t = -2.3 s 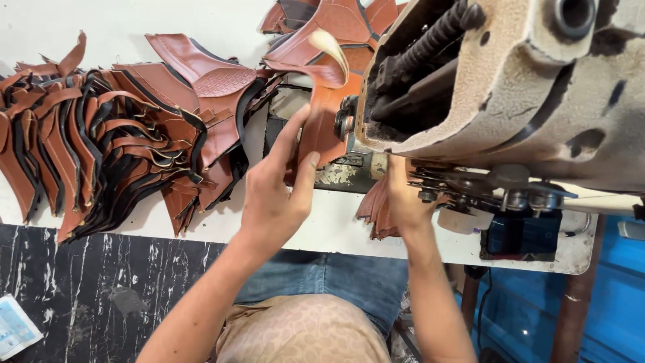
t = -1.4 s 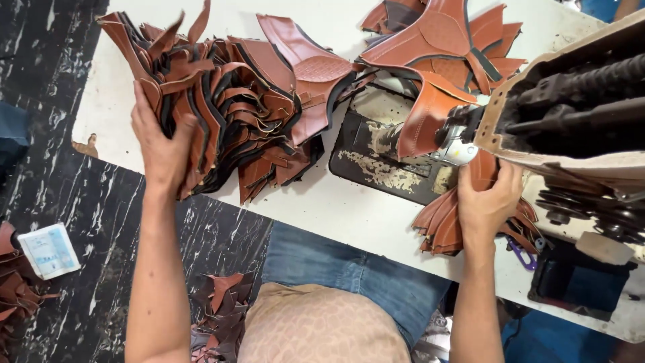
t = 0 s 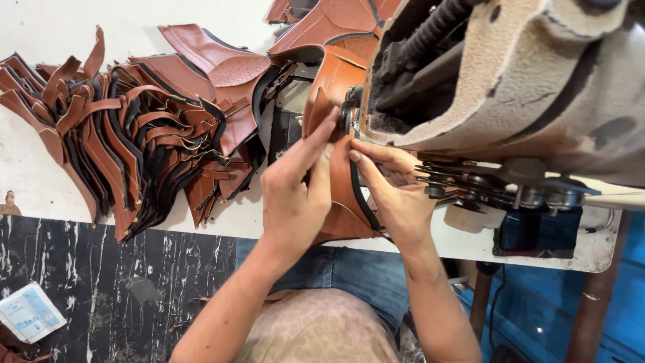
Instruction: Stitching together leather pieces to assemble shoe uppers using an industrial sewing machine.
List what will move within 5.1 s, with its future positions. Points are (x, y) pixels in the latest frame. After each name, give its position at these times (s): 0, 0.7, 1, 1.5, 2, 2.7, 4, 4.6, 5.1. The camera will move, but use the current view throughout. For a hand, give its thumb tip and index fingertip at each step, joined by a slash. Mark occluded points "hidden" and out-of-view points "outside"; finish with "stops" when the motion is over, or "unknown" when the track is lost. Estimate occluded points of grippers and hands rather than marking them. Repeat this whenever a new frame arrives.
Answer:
brown leather shoe upper: (341, 192) (335, 161) (332, 144) (340, 105) (309, 111) (315, 129) (322, 32) stops
brown leather shoe upper: hidden hidden hidden hidden hidden hidden (405, 207) (344, 203) (341, 182)
left hand: (324, 154)/(331, 110) (312, 182)/(320, 162) (308, 144)/(317, 128) (324, 98)/(338, 80) (306, 131)/(307, 121) (336, 180)/(317, 141) (317, 176)/(298, 140) (328, 178)/(324, 139) (336, 154)/(327, 126)
right hand: (359, 159)/(357, 143) (362, 157)/(357, 140) (361, 158)/(355, 142) (357, 170)/(358, 148) (392, 166)/(373, 133) (359, 161)/(358, 144) (403, 162)/(414, 157) (359, 170)/(365, 149) (359, 159)/(357, 142)

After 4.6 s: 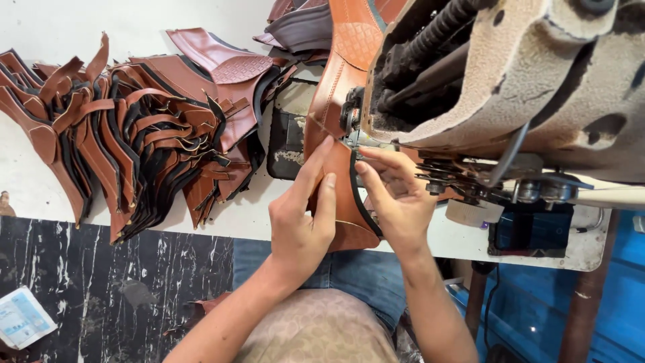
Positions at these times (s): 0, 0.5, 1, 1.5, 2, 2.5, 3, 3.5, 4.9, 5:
brown leather shoe upper: (345, 202) (341, 180) (333, 164) (332, 127) (331, 89) (302, 130) (311, 119) (329, 81) (321, 55) (321, 55)
brown leather shoe upper: hidden hidden hidden hidden hidden hidden hidden (392, 194) (348, 203) (353, 204)
left hand: (328, 176)/(325, 138) (337, 152)/(328, 125) (312, 183)/(317, 164) (317, 119)/(325, 98) (315, 95)/(316, 83) (310, 165)/(308, 157) (334, 190)/(308, 146) (314, 164)/(293, 114) (345, 184)/(333, 144) (331, 175)/(324, 130)
right hand: (359, 169)/(365, 148) (358, 158)/(357, 141) (360, 159)/(356, 145) (357, 162)/(355, 146) (372, 162)/(363, 135) (370, 157)/(370, 141) (357, 161)/(354, 144) (398, 145)/(393, 145) (363, 174)/(367, 151) (367, 165)/(365, 146)

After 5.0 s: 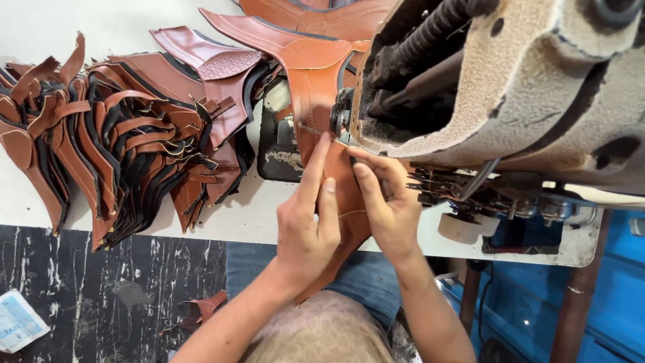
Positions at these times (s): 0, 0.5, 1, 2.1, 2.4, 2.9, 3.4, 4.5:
brown leather shoe upper: (348, 212) (325, 209) (322, 179) (320, 131) (321, 110) (299, 123) (303, 127) (334, 44)
left hand: (325, 183)/(317, 138) (315, 163)/(319, 109) (329, 202)/(312, 192) (308, 114)/(319, 97) (321, 96)/(323, 81) (301, 142)/(299, 135) (317, 162)/(315, 146) (309, 150)/(299, 104)
right hand: (362, 171)/(360, 151) (348, 162)/(347, 142) (351, 161)/(349, 144) (351, 164)/(347, 146) (347, 170)/(346, 148) (387, 168)/(380, 146) (354, 160)/(352, 142) (408, 169)/(423, 164)

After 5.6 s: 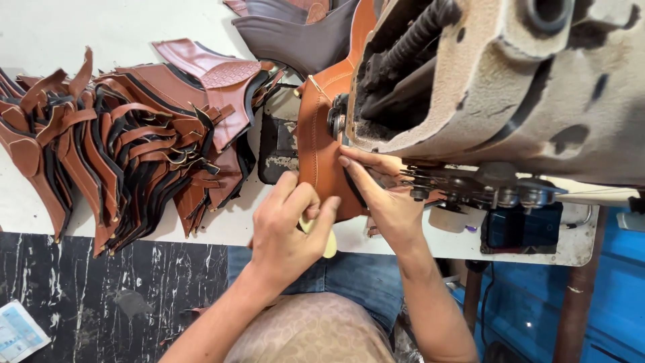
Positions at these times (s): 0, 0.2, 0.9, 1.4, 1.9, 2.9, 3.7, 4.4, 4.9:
brown leather shoe upper: (324, 182) (323, 171) (328, 117) (299, 112) (292, 135) (328, 43) (289, 54) stops
brown leather shoe upper: hidden hidden hidden hidden hidden (390, 206) (331, 208) (322, 182) (317, 162)
left hand: (333, 206)/(313, 210) (304, 200)/(309, 179) (315, 103)/(319, 92) (296, 132)/(293, 125) (315, 175)/(308, 149) (300, 137)/(292, 88) (313, 182)/(308, 143) (322, 188)/(311, 189) (295, 183)/(299, 154)
right hand: (350, 165)/(347, 147) (349, 167)/(345, 149) (344, 168)/(344, 150) (381, 167)/(377, 151) (346, 164)/(345, 147) (402, 163)/(414, 156) (343, 170)/(343, 150) (344, 162)/(344, 148) (344, 165)/(344, 149)

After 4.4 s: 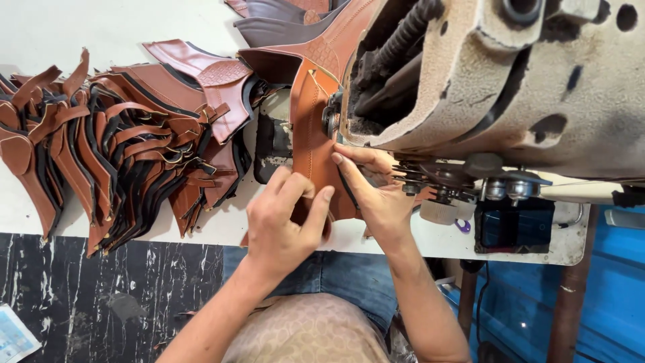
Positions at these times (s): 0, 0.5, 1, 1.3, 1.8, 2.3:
brown leather shoe upper: (321, 182) (316, 161) (317, 127) (317, 110) (286, 128) (288, 142)
left hand: (321, 187)/(310, 188) (294, 182)/(298, 153) (309, 120)/(310, 98) (308, 105)/(307, 90) (287, 154)/(284, 146) (304, 177)/(299, 167)
right hand: (342, 162)/(342, 148) (343, 165)/(342, 149) (339, 171)/(342, 155) (347, 172)/(344, 149) (367, 164)/(365, 152) (342, 167)/(340, 151)

